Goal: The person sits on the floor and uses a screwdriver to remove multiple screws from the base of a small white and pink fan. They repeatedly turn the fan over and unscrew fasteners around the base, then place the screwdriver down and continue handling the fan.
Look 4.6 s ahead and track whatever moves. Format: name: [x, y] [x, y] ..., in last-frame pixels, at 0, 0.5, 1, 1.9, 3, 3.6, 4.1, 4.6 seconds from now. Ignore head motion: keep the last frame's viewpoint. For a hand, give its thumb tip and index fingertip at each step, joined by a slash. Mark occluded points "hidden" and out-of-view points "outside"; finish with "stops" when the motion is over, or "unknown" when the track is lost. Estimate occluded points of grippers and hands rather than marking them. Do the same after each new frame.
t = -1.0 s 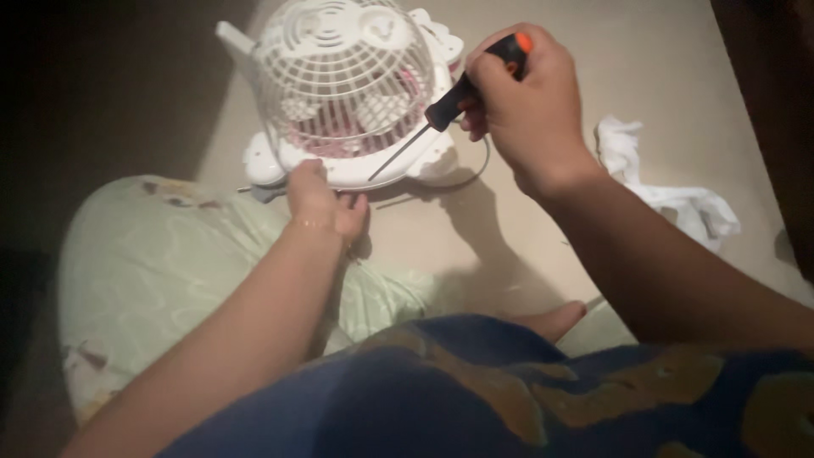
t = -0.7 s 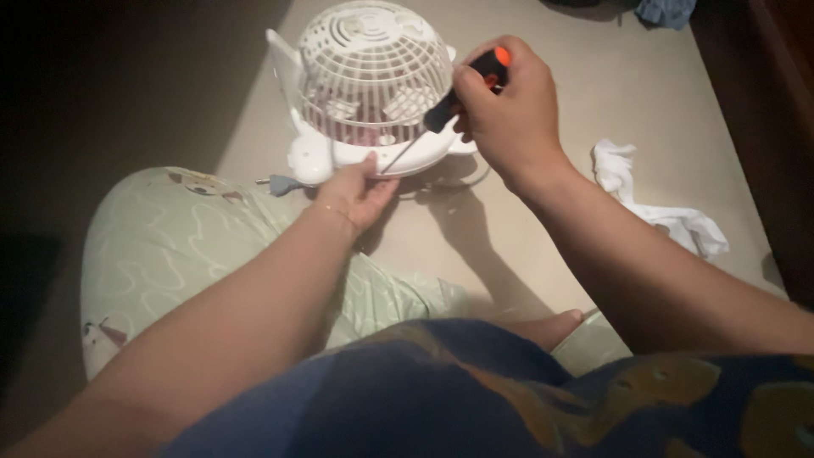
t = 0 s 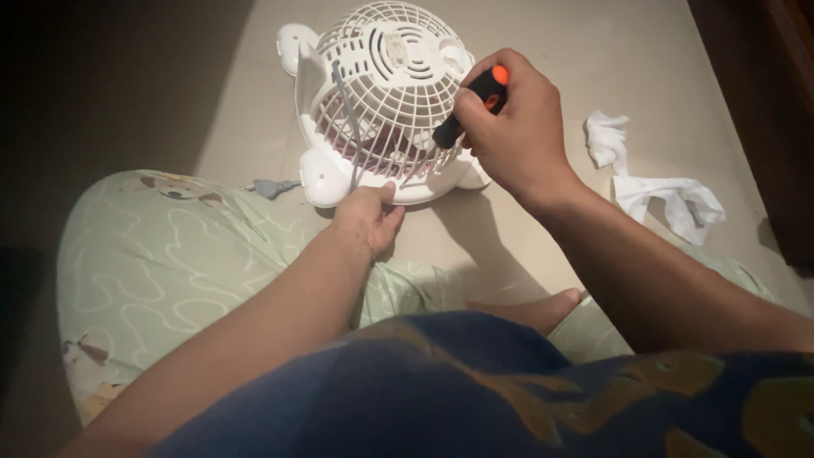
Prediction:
black and orange screwdriver: [452, 127] [424, 143] [427, 155] [433, 154] [422, 148] [441, 153] stops
left hand: [399, 176]/[396, 168] [398, 174]/[398, 163] [370, 159]/[381, 153] stops
right hand: [463, 93]/[473, 91] [423, 116]/[444, 106] [436, 155]/[436, 125] [412, 126]/[455, 125] [403, 117]/[432, 125] [435, 131]/[466, 130] [435, 141]/[466, 122] [425, 129]/[458, 117]

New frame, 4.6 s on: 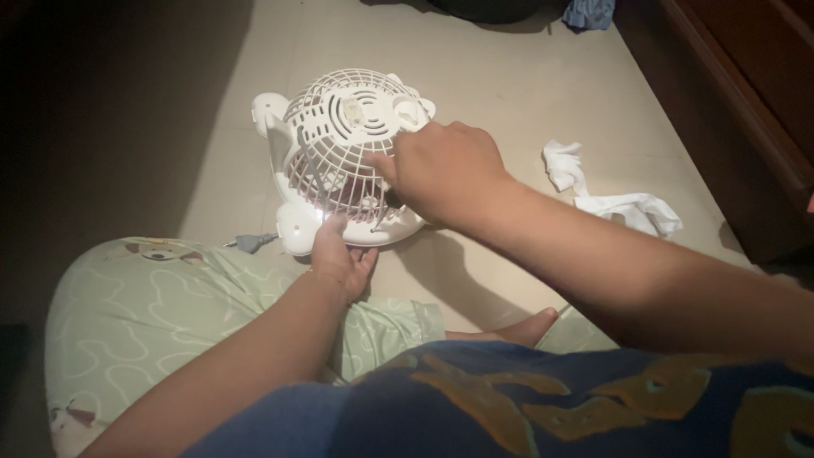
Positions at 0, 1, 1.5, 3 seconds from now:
black and orange screwdriver: [393, 197] [377, 192] stops
right hand: [379, 179]/[409, 165] [361, 178]/[391, 157] [368, 177]/[403, 152] [379, 178]/[406, 139]

